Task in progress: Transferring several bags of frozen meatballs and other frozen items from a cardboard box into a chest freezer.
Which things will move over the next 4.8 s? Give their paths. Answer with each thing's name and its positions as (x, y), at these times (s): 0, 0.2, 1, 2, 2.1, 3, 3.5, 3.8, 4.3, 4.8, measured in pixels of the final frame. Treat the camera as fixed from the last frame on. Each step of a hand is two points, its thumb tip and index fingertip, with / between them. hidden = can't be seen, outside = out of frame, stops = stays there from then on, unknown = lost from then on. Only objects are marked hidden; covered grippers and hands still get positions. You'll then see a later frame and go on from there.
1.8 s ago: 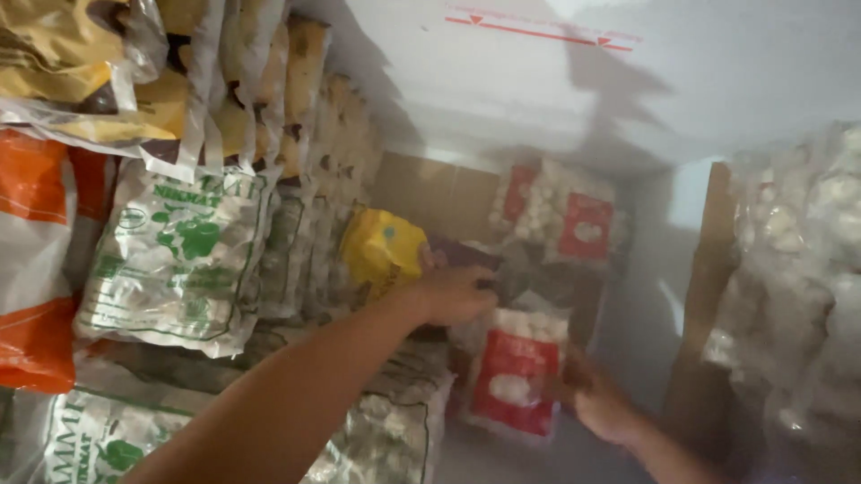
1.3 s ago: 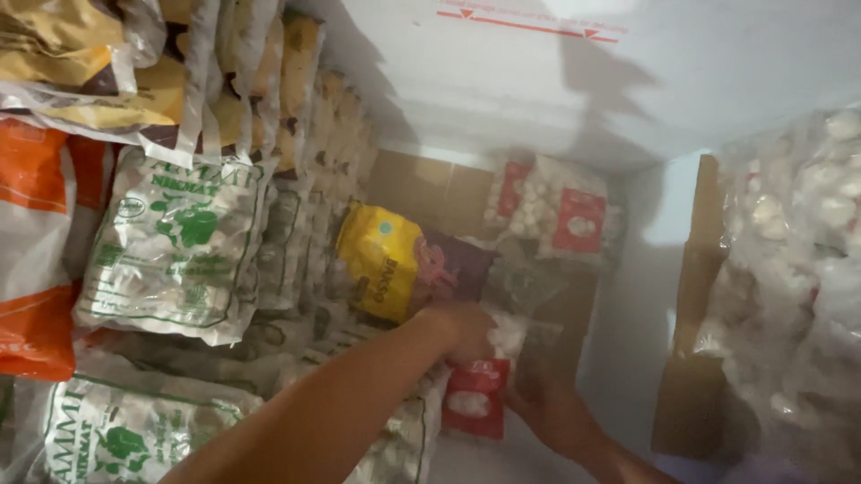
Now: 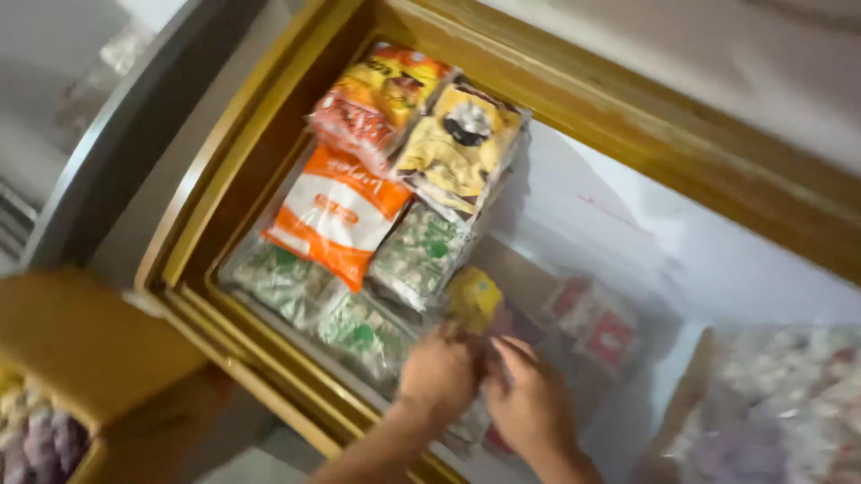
yellow and purple Bakso bag: hidden hidden outside outside outside outside (434, 326) (572, 299) (617, 298) (585, 282)
purple and yellow clear-backed meatball bag: (34, 437) (34, 437) (1, 393) (79, 417) (96, 404) (88, 446) (84, 469) (84, 469) hidden hidden
left hand: (477, 368)/(477, 355) (406, 367)/(406, 354) outside outside outside outside (328, 291)/(409, 326) (554, 314)/(535, 283) (572, 265)/(587, 284) (545, 231)/(522, 243)
right hand: (492, 367)/(498, 338) (405, 370)/(413, 340) outside outside outside outside (534, 295)/(489, 294) (624, 344)/(607, 332) (653, 341)/(640, 318) (620, 315)/(603, 292)

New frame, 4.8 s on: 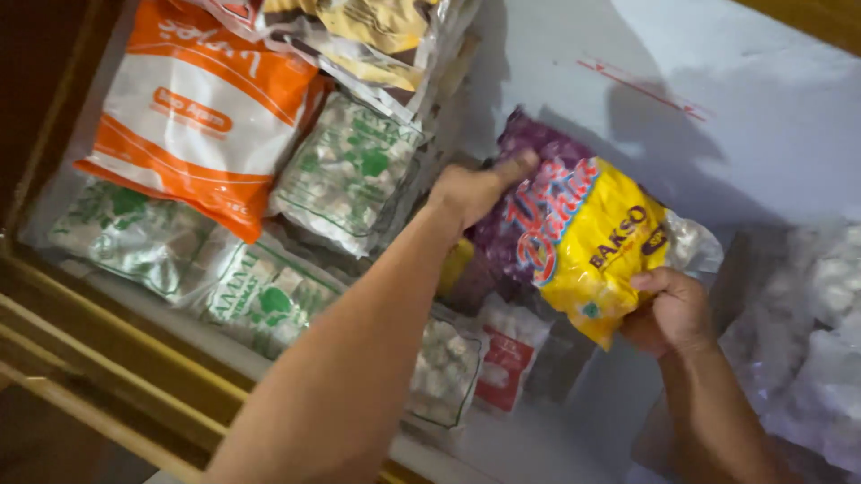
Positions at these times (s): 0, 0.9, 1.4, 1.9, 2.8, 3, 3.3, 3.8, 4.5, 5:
yellow and purple Bakso bag: (581, 229) (500, 261) (494, 264) (490, 265) (498, 266) (493, 263) stops
left hand: (513, 145)/(477, 173) (500, 216)/(486, 209) (517, 232)/(503, 207) (510, 238)/(491, 202) (513, 236)/(498, 198) (484, 223)/(483, 206) (480, 211)/(474, 205) (459, 250)/(474, 204) (459, 214)/(466, 195) (462, 227)/(478, 195)
right hand: (642, 277)/(608, 241) (529, 272)/(520, 275) (513, 285)/(513, 287) (525, 267)/(521, 279) (535, 251)/(550, 251) (535, 254)/(551, 244) (526, 271)/(548, 241) (507, 273)/(532, 244) (507, 297)/(526, 253) (521, 268)/(544, 241)

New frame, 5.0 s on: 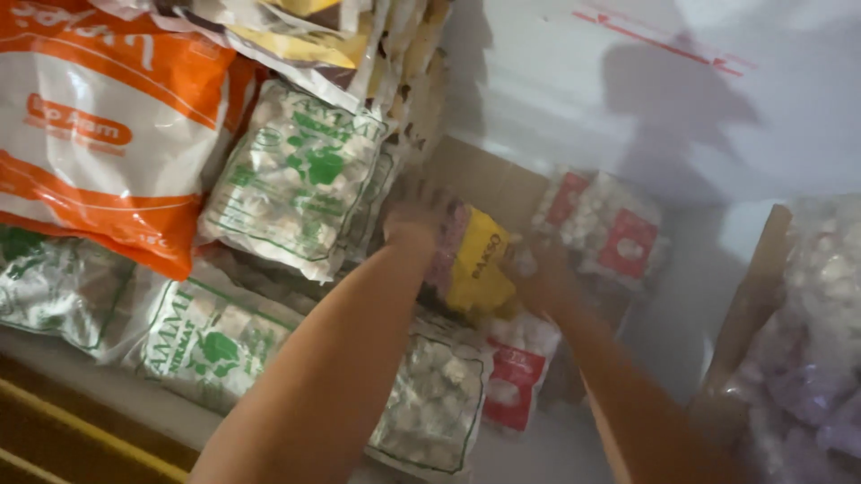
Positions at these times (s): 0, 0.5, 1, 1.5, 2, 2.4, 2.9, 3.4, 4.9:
yellow and purple Bakso bag: (463, 258) (423, 336) stops
yellow and purple Bakso bag: hidden hidden hidden hidden outside outside hidden hidden (537, 243)
left hand: (430, 221)/(446, 181) (441, 260)/(436, 271) unknown
right hand: (502, 265)/(526, 230) (460, 264)/(472, 237) unknown

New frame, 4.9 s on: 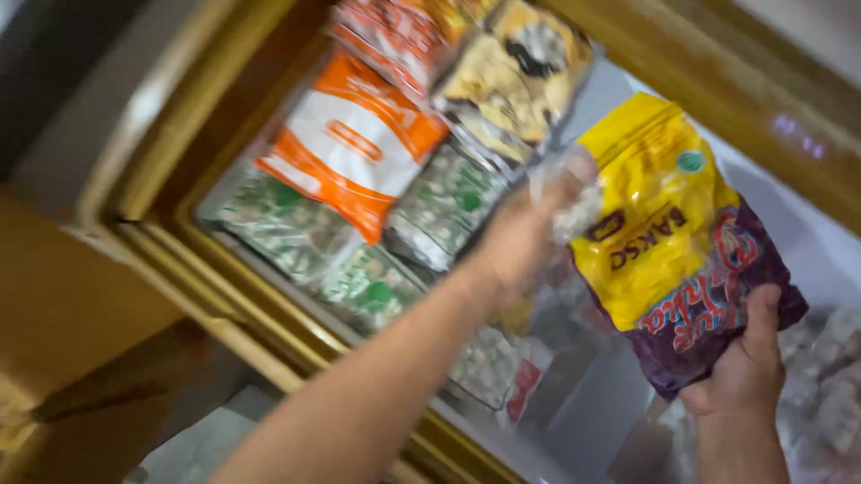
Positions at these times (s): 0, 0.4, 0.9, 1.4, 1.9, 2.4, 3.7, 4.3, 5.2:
yellow and purple Bakso bag: (677, 242) (596, 283) (546, 272) (543, 262) (535, 269) (540, 264) (525, 262) stops
clear green-printed meatball bag: (484, 366) (484, 366) (484, 366) (484, 366) (484, 366) (484, 366) (484, 366) (476, 344) (482, 325)
left hand: (570, 181)/(584, 199) (565, 234)/(548, 207) (561, 254)/(558, 222) (550, 277)/(564, 245) (542, 290)/(563, 250) (538, 298)/(562, 260) (522, 296)/(517, 292) (523, 295)/(503, 295) (531, 302)/(520, 288)
right hand: (775, 286)/(724, 245) (648, 289)/(633, 285) (581, 269)/(588, 283) (554, 273)/(581, 278) (554, 327)/(554, 330) (557, 332)/(562, 321) (546, 304)/(551, 293) (508, 337)/(537, 335) (518, 331)/(525, 311)

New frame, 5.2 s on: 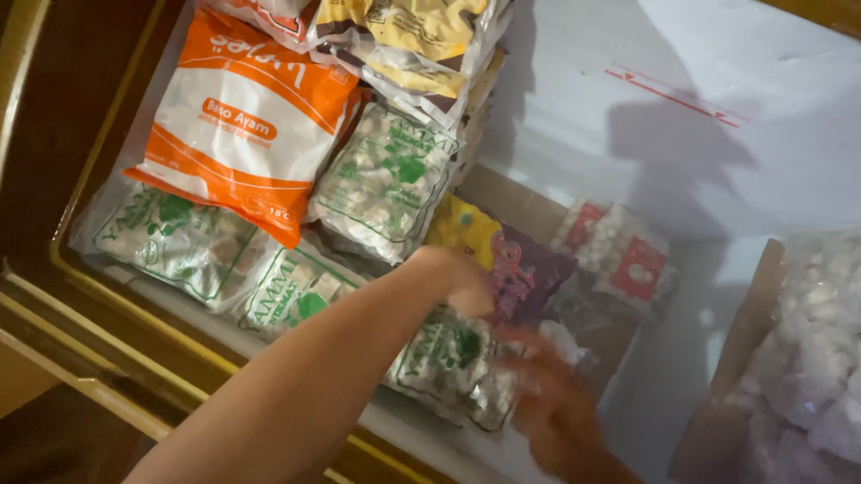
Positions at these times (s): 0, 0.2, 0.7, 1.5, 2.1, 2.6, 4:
clear green-printed meatball bag: (451, 363) (443, 368) (440, 389) (455, 384) stops
left hand: (508, 322)/(495, 303) (486, 342)/(474, 313) (485, 345)/(480, 342) (498, 315)/(492, 305) outside outside outside
right hand: (492, 373)/(498, 342) (506, 372)/(502, 343) (478, 366)/(495, 343) (537, 302)/(536, 294) (28, 332)/(30, 289) outside outside

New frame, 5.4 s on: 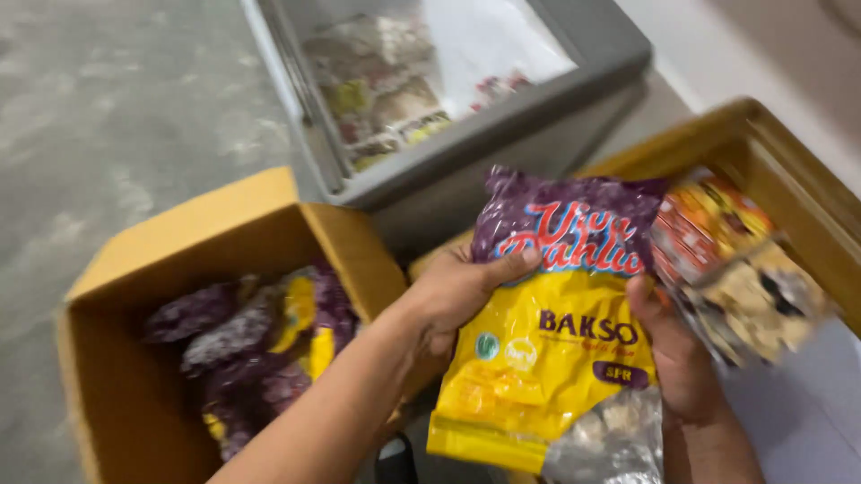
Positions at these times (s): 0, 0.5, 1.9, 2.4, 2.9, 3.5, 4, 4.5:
yellow and purple Bakso bag: (562, 316) outside (711, 440) (709, 431) (712, 429) (716, 427) (708, 424) (706, 424)
left hand: (536, 257)/(542, 264) (820, 374)/(812, 378) (728, 420)/(723, 381) (711, 436)/(718, 390) (701, 419)/(718, 385) (715, 425)/(711, 382) (721, 439)/(716, 377) (723, 435)/(720, 378)
right hand: (639, 291)/(614, 262) outside (740, 477)/(723, 467) (734, 447)/(738, 468) (736, 444)/(690, 432) (725, 444)/(707, 434) (721, 460)/(714, 443) (748, 456)/(743, 471)

